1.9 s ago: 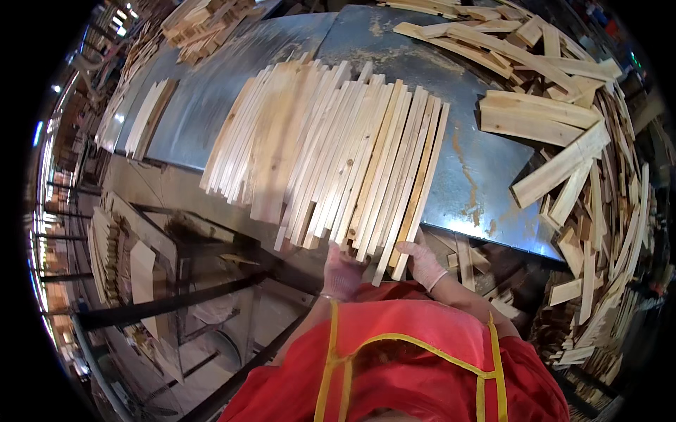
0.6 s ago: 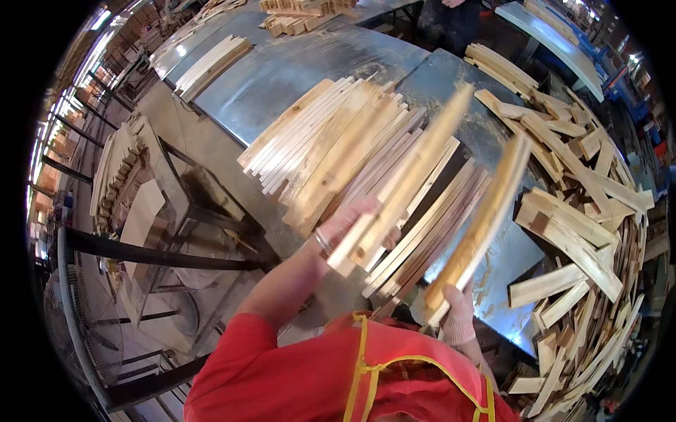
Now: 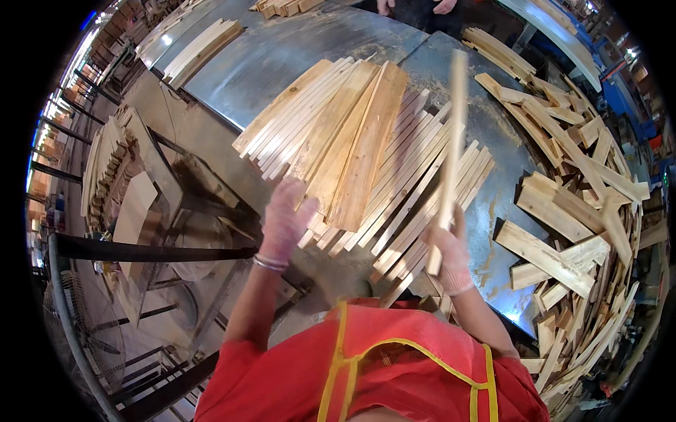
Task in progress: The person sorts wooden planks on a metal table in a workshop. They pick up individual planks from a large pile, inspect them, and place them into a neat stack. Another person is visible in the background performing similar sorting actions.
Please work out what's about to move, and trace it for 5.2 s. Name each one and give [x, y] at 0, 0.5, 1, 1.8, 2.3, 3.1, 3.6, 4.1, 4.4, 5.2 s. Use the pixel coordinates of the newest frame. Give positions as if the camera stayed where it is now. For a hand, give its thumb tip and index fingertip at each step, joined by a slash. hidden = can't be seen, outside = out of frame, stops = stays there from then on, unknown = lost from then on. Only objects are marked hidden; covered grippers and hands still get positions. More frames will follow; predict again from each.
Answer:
yellowish wooden plank: [451, 164] [462, 192] [440, 160] [345, 117] [345, 117] [345, 117] [345, 117] hidden hidden hidden
pale wooden plank: [546, 258] [546, 258] [546, 258] [546, 258] [504, 245] [398, 136] [404, 133] [365, 101] hidden hidden
tan wooden plank: hidden hidden [554, 224] [554, 224] [554, 224] [554, 224] [425, 113] [423, 140] [387, 101] [393, 123]
light wooden plank: hidden hidden hidden hidden hidden [571, 239] [571, 239] [571, 239] [571, 239] [514, 205]
row of pale planks: [407, 190] [413, 188] [400, 163] [317, 114] stops
left hand: [314, 201]/[302, 187] [444, 266]/[444, 240] [404, 226]/[412, 212] [365, 163]/[370, 142] [449, 238]/[459, 201] [363, 185]/[356, 170] [356, 186]/[353, 173] [325, 164]/[318, 138] [330, 164]/[326, 139] [461, 229]/[460, 211]
right hand: [435, 230]/[452, 207] [448, 244]/[450, 225] [410, 181]/[410, 199] [554, 261]/[554, 276] [495, 253]/[497, 246] [410, 133]/[413, 125] [460, 108]/[455, 104] [421, 162]/[423, 164] [331, 163]/[338, 162] [488, 237]/[488, 233]

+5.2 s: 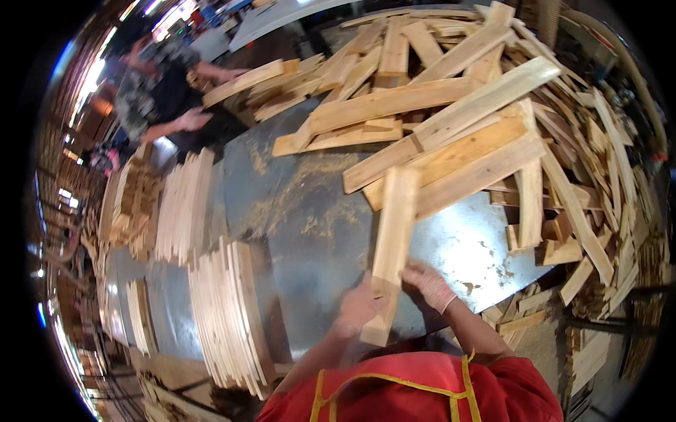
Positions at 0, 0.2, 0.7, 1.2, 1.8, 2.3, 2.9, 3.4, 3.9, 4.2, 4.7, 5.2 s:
light wooden plank: [393, 248] [338, 267] [232, 307] hidden hidden hidden hidden hidden hidden hidden hidden hidden
pinkish wooden plank: [481, 174] [470, 183] [319, 297] [256, 298] hidden hidden hidden hidden hidden hidden hidden hidden
yellow pine plank: hidden hidden hidden [396, 199] [381, 234] [302, 270] [262, 304] hidden hidden hidden hidden hidden
pale wooden plank: hidden hidden hidden hidden [378, 261] [397, 256] [397, 256] [397, 256] [397, 256] [397, 256] [395, 260] [403, 257]
light wooden plank: hidden hidden hidden hidden hidden [491, 125] [476, 169] [322, 251] [265, 310] hidden hidden hidden
tan wooden plank: hidden hidden hidden hidden hidden hidden hidden [477, 169] [374, 276] [406, 19] hidden hidden
broad pale plank: [486, 102] [486, 102] [486, 102] [486, 102] [486, 102] [486, 102] [486, 102] [486, 102] [486, 102] [486, 102] [370, 218] [313, 268]
long tan plank: [391, 102] [391, 102] [391, 102] [391, 102] [391, 102] [391, 102] [391, 102] [391, 102] [391, 102] [391, 102] [391, 102] [338, 134]
left hand: [384, 297]/[371, 281] [341, 314]/[334, 310] [302, 341]/[278, 321] [281, 331]/[260, 314] [359, 297]/[344, 271] [317, 323]/[298, 303] [326, 306]/[308, 281] [336, 313]/[330, 310] [291, 347]/[266, 334] [321, 342]/[303, 324] [393, 294]/[395, 279] [333, 320]/[331, 315]
right hand: [420, 261]/[418, 256] [481, 187]/[476, 184] [323, 321]/[321, 313] [443, 184]/[459, 175] [416, 238]/[413, 235] [385, 254]/[391, 239] [476, 174]/[473, 169] [475, 161]/[475, 161] [378, 309]/[370, 297] [445, 64]/[444, 61] [357, 231]/[360, 206] [384, 148]/[381, 122]

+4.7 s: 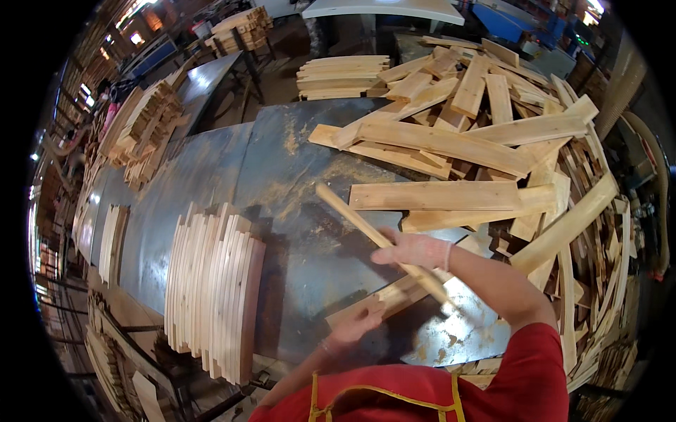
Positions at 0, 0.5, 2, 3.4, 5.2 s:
broad pale plank: [380, 243] [300, 272] [261, 306] hidden hidden
long tan plank: [444, 143] [386, 151] hidden hidden hidden
knotty tan plank: [433, 196] [433, 196] [433, 196] [378, 209] hidden
yellowish wooden plank: [565, 224] [565, 224] [550, 237] hidden hidden
left hand: [382, 325]/[386, 311] [312, 330]/[310, 323] [349, 348]/[344, 316] [372, 348]/[365, 330] [457, 327]/[465, 301]
right hand: [376, 260]/[381, 233] [423, 184]/[428, 156] [539, 242]/[566, 246] [432, 254]/[439, 230] [494, 396]/[501, 382]

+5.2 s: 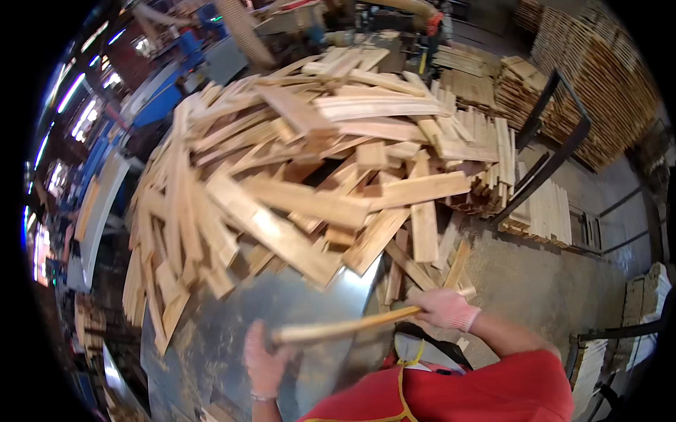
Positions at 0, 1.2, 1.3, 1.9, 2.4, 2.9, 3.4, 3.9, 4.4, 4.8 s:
light wooden plank: [346, 326] [251, 403] [253, 418] outside hidden hidden hidden hidden hidden hidden
grained wooden plank: hidden [318, 301] [312, 324] outside hidden hidden hidden hidden hidden hidden
long pale plank: [175, 200] [175, 200] [175, 200] [175, 200] [175, 200] [181, 194] [232, 333] outside hidden hidden
pair of tan planks: hidden [215, 207] [215, 207] [215, 207] [215, 207] [200, 220] [231, 324] [236, 413] [218, 409] hidden
tan wooden plank: hidden hidden hidden [157, 213] [157, 213] [157, 213] [157, 213] [157, 213] [185, 220] [181, 226]
left hand: [287, 351]/[267, 334] outside outside outside [207, 312]/[186, 303] [184, 222]/[190, 227] [267, 366]/[267, 357] outside [223, 349]/[202, 343] [182, 276]/[184, 272]
right hand: [418, 322]/[410, 305] [352, 333]/[342, 329] [352, 373]/[339, 362] outside [224, 210]/[237, 196] [210, 234]/[212, 228] [264, 365]/[269, 362] outside/[288, 421] [228, 233]/[232, 212] [212, 228]/[223, 214]

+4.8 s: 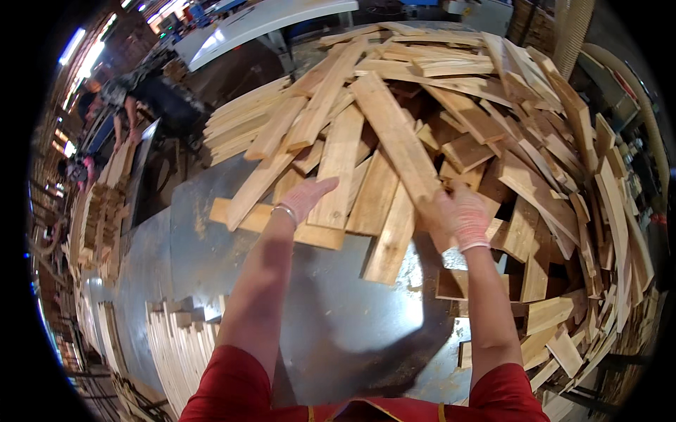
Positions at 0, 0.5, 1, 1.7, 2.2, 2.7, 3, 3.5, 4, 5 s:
pale wooden plank: [338, 164] [363, 199] [335, 348] [266, 389] [254, 378] hidden hidden hidden hidden hidden
tan wooden plank: [399, 148] [408, 208] [373, 368] [325, 397] [255, 389] hidden hidden hidden hidden hidden
pinkish wooden plank: [264, 179] [264, 179] [264, 179] [264, 179] [264, 179] [281, 326] [270, 385] hidden hidden hidden
knotty pine plank: hidden hidden hidden [358, 383] [358, 383] [358, 383] [358, 383] [367, 369] [344, 368] hidden
brown wooden plank: hidden hidden hidden hidden hidden hidden [584, 369] [590, 360] [425, 376] [276, 389]
left hand: [329, 186]/[332, 179] [364, 245]/[369, 241] [335, 394]/[338, 384] outside/[283, 415] [291, 415]/[267, 400] [279, 415]/[262, 401] [287, 409]/[266, 395] [386, 397]/[365, 365] [340, 401]/[310, 371] [322, 409]/[304, 392]
right hand: [435, 197]/[454, 193] [409, 246]/[435, 220] [388, 374]/[407, 351] [324, 383]/[339, 365] [267, 368]/[274, 347] [280, 353]/[286, 337] outside/[296, 414] [606, 355]/[599, 348] [406, 410]/[407, 397] [509, 350]/[509, 348]

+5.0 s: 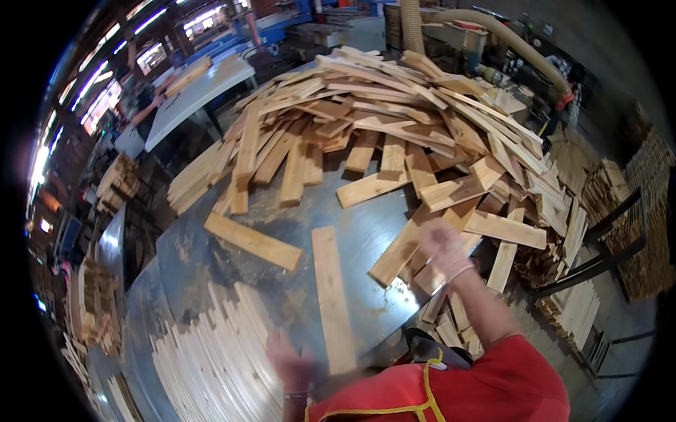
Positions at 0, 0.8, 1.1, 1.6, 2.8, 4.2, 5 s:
bunch of golden planks: hidden [456, 143] [458, 157] [451, 196] [344, 323] [287, 341] [215, 370]
row of pale planks: [217, 364] [217, 364] [217, 364] [217, 364] [217, 364] [255, 374] [204, 389]
left hand: [306, 347]/[283, 331] [462, 131]/[443, 143] [455, 161]/[435, 162] [449, 204]/[433, 198] [358, 387]/[355, 371] outside outside
right hand: [426, 231]/[427, 231] [474, 160]/[455, 153] [465, 180]/[456, 175] [460, 216]/[442, 214] [345, 342]/[344, 319] [286, 357]/[288, 331] [222, 397]/[222, 376]

